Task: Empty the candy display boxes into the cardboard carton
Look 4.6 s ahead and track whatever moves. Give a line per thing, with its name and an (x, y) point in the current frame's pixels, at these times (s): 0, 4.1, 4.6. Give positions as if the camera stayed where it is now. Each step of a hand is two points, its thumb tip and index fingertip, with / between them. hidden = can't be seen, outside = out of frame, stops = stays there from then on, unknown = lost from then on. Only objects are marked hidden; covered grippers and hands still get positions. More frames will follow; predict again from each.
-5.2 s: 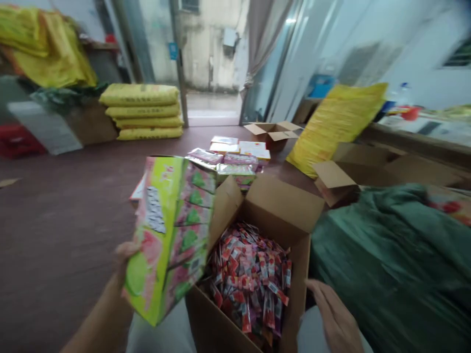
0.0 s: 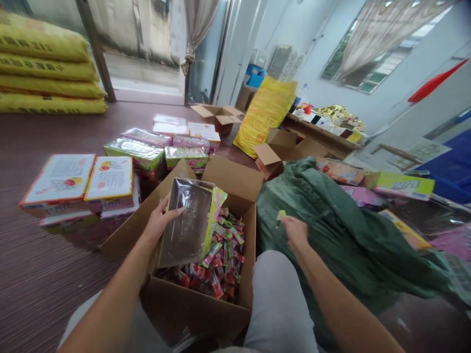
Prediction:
pink and yellow candy display box: (112, 181) (213, 218) (217, 220)
left hand: (187, 209)/(182, 198) (208, 208)/(221, 212) (207, 202)/(206, 197)
right hand: (272, 211)/(274, 218) (229, 210)/(224, 210) (234, 205)/(229, 208)

